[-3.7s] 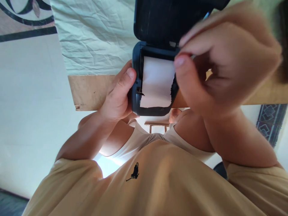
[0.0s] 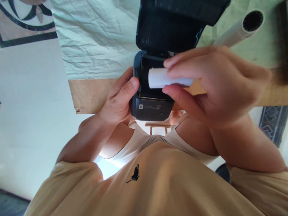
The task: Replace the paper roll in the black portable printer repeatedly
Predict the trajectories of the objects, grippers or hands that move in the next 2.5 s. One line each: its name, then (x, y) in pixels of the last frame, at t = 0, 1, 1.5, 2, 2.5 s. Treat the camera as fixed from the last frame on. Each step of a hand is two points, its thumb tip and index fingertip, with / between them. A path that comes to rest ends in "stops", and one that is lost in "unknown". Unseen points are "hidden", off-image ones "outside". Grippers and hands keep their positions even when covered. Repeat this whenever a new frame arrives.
thicker white paper roll: hidden (154, 80) (153, 92) (156, 92) (157, 108)
left hand: (131, 76)/(154, 70) (122, 72)/(150, 73) (141, 96)/(151, 75) (145, 105)/(143, 56) (161, 70)/(150, 38)

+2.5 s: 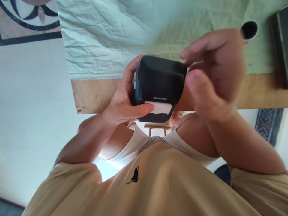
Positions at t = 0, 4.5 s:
black portable printer: (160, 87) (161, 65)
thicker white paper roll: (159, 108) (156, 94)
left hand: (165, 71)/(153, 41) (138, 43)/(168, 51)
right hand: (187, 77)/(185, 62) (166, 84)/(165, 42)

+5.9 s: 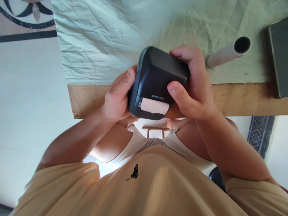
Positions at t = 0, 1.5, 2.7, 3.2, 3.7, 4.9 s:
thicker white paper roll: (154, 106) (154, 106) hidden hidden hidden (261, 48)
left hand: (129, 61)/(150, 75) (132, 68)/(154, 70) (129, 71)/(153, 71) (125, 67)/(155, 74) (127, 79)/(155, 73) (131, 73)/(154, 81)
right hand: (169, 89)/(167, 60) (216, 55)/(209, 78) unknown

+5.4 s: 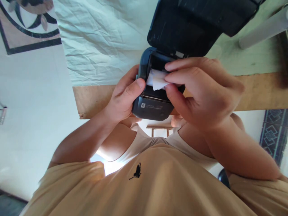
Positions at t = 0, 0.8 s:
left hand: (143, 77)/(157, 73) (146, 99)/(154, 51)
right hand: (169, 85)/(167, 86) (157, 103)/(159, 98)

